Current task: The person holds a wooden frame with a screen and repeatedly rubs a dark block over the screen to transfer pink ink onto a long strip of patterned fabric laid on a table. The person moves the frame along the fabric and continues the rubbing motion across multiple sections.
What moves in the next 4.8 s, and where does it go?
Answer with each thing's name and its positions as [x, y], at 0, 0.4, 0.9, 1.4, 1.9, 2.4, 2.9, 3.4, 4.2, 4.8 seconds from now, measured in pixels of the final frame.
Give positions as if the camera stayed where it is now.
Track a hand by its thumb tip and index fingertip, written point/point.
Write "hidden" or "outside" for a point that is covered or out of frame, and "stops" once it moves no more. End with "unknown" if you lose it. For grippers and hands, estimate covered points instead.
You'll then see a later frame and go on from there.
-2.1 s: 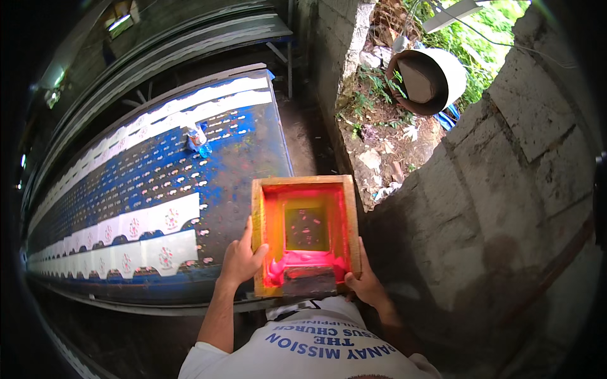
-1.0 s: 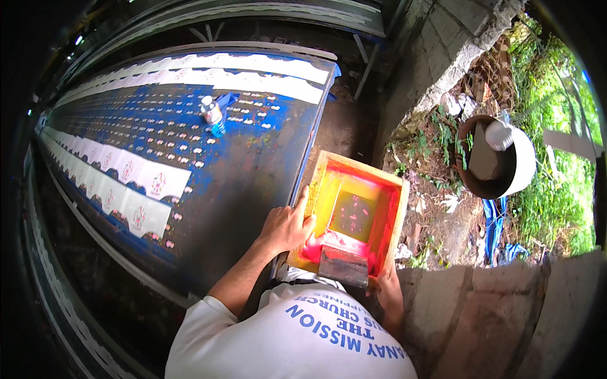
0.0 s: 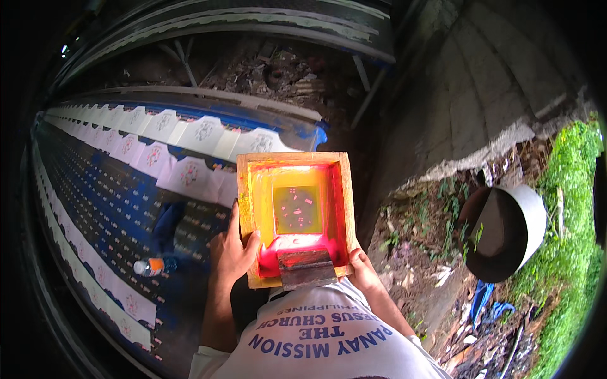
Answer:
wooden screen printing frame: [296, 217] [342, 136] [334, 80] [300, 60] [270, 99] [325, 114] [301, 135] [266, 148] stops
dark squeegee block: [306, 268] [360, 178] [353, 109] [328, 77] [305, 93] [335, 92] [306, 106] [276, 118] stops
left hand: [257, 233]/[235, 199] [311, 154]/[289, 128] [313, 91]/[294, 78] [292, 74]/[263, 71] [289, 118]/[267, 138] [362, 120]/[363, 135] [335, 136]/[345, 160] [295, 147]/[299, 175] [295, 148]/[297, 176] [291, 155]/[296, 178]
right hand: [357, 249]/[343, 232] [398, 156]/[380, 154] [377, 89]/[365, 93] [338, 57]/[330, 63] [285, 72]/[275, 85] [308, 84]/[294, 109] [282, 106]/[264, 123] [252, 118]/[239, 128] [250, 119]/[238, 128] [276, 108]/[277, 117]

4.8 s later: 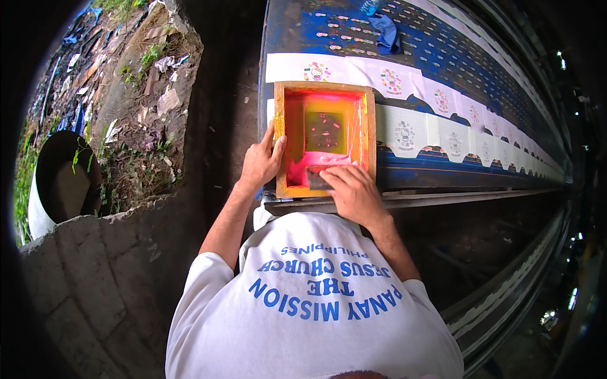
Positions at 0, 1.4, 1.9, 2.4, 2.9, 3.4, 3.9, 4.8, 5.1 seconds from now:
wooden screen printing frame: [325, 139] [326, 141] [325, 141] [321, 140] [388, 140] [398, 144] [392, 144] [393, 144] [397, 147]
dark squeegee block: [328, 178] [330, 142] [326, 154] [318, 163] [392, 166] [403, 170] [408, 141] [405, 117] [405, 159]
left hand: [285, 140]/[271, 119] [286, 141]/[273, 120] [286, 141]/[275, 126] [281, 145]/[267, 116] [352, 145]/[335, 111] [367, 150]/[351, 116] stops
right hand: [332, 193]/[323, 173] [334, 151]/[330, 137] [336, 159]/[325, 148] [331, 169]/[320, 155] [403, 173]/[396, 159] [411, 178]/[406, 164] [417, 147]/[409, 136] [413, 122]/[404, 111] [415, 167]/[406, 154]

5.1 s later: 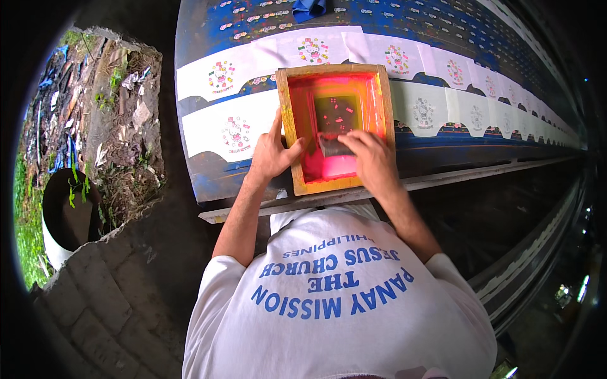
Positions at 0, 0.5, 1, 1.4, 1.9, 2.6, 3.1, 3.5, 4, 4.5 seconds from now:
wooden screen printing frame: [337, 128] [341, 123] [420, 120] [418, 120] [412, 119] [416, 121] [419, 122] [440, 118] [473, 124] [471, 123]
dark squeegee block: [341, 144] [343, 155] [424, 148] [423, 150] [421, 95] [421, 98] [423, 148] [442, 149] [476, 149] [475, 148]
left hand: [301, 140]/[277, 106] [300, 137]/[278, 98] [385, 130]/[365, 90] [380, 129]/[363, 90] [385, 128]/[365, 89] [390, 129]/[365, 91] [389, 130]/[363, 92] [411, 128]/[390, 86] [452, 128]/[439, 92] [448, 127]/[434, 93]
right hand: [357, 152]/[341, 138] [360, 161]/[348, 146] [433, 156]/[428, 142] [430, 156]/[425, 142] [429, 101]/[419, 89] [429, 105]/[421, 94] [434, 155]/[423, 140] [449, 154]/[445, 141] [479, 153]/[477, 142] [478, 153]/[476, 142]

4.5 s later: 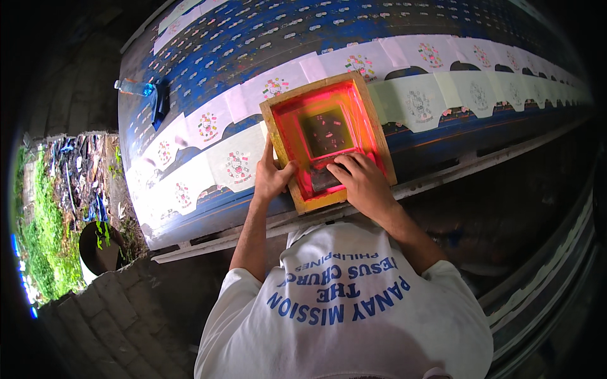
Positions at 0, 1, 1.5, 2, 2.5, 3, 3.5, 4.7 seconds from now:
wooden screen printing frame: [327, 141] [332, 142] [332, 142] [342, 135] [417, 116] [417, 117] [413, 117] [422, 115]
dark squeegee block: [333, 175] [336, 158] [331, 152] [348, 164] [425, 145] [428, 149] [415, 108] [431, 141]
left hand: [293, 162]/[268, 129] [301, 157]/[278, 141] [304, 159]/[277, 139] [310, 156]/[280, 126] [385, 133]/[357, 102] [384, 134]/[359, 105] [348, 144]/[349, 122] [390, 131]/[359, 96]
right hand: [344, 180]/[333, 166] [349, 159]/[335, 150] [351, 154]/[332, 143] [365, 168]/[348, 154] [438, 148]/[427, 135] [439, 153]/[428, 141] [428, 112]/[415, 102] [445, 148]/[433, 133]

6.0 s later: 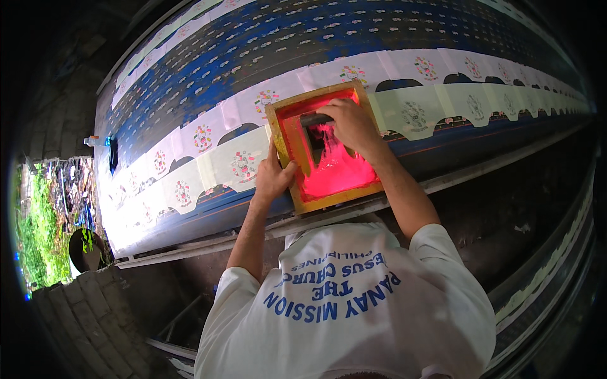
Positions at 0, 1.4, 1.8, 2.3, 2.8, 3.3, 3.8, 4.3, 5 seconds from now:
wooden screen printing frame: [326, 147] [338, 142] [411, 125] stops
dark squeegee block: [323, 118] [345, 170] [418, 151] [418, 152] [419, 136] [390, 96] [415, 154] [414, 93] [418, 150]
left hand: [295, 162]/[271, 132] [305, 160]/[276, 128] [376, 140]/[348, 107] [372, 139]/[350, 109] [380, 137]/[353, 106] [378, 135]/[354, 102] [380, 126]/[352, 110] stops
right hand: [331, 123]/[319, 114] [365, 174]/[348, 160] [431, 157]/[419, 143] [428, 158]/[418, 143] [430, 139]/[419, 128] [398, 98]/[389, 89] [430, 152]/[416, 144] [423, 97]/[414, 88] [433, 152]/[420, 141]

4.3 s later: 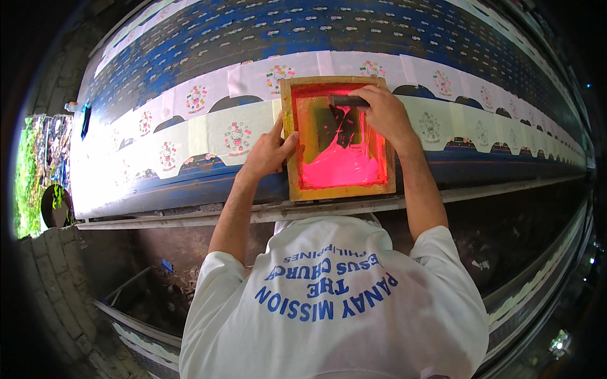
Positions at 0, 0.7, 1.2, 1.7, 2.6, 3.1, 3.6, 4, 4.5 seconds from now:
wooden screen printing frame: [338, 138] [337, 141] [336, 141] [337, 138] [419, 135] [417, 137] [419, 139] [421, 138] [424, 138]
dark squeegee block: [351, 101] [335, 167] [338, 109] [342, 170] [427, 165] [428, 134] [428, 158] [426, 106] [429, 163]
left hand: [298, 134]/[280, 111] [299, 138]/[281, 113] [301, 143]/[286, 121] [298, 148]/[277, 112] [383, 142]/[367, 106] [392, 141]/[373, 106] [389, 142]/[368, 110] stops
right hand: [362, 108]/[352, 96] [353, 172]/[339, 157] [351, 116]/[341, 104] [361, 177]/[347, 160] [435, 174]/[431, 158] [437, 141]/[430, 127] [439, 161]/[431, 149] [431, 115]/[425, 104] [442, 171]/[433, 153]

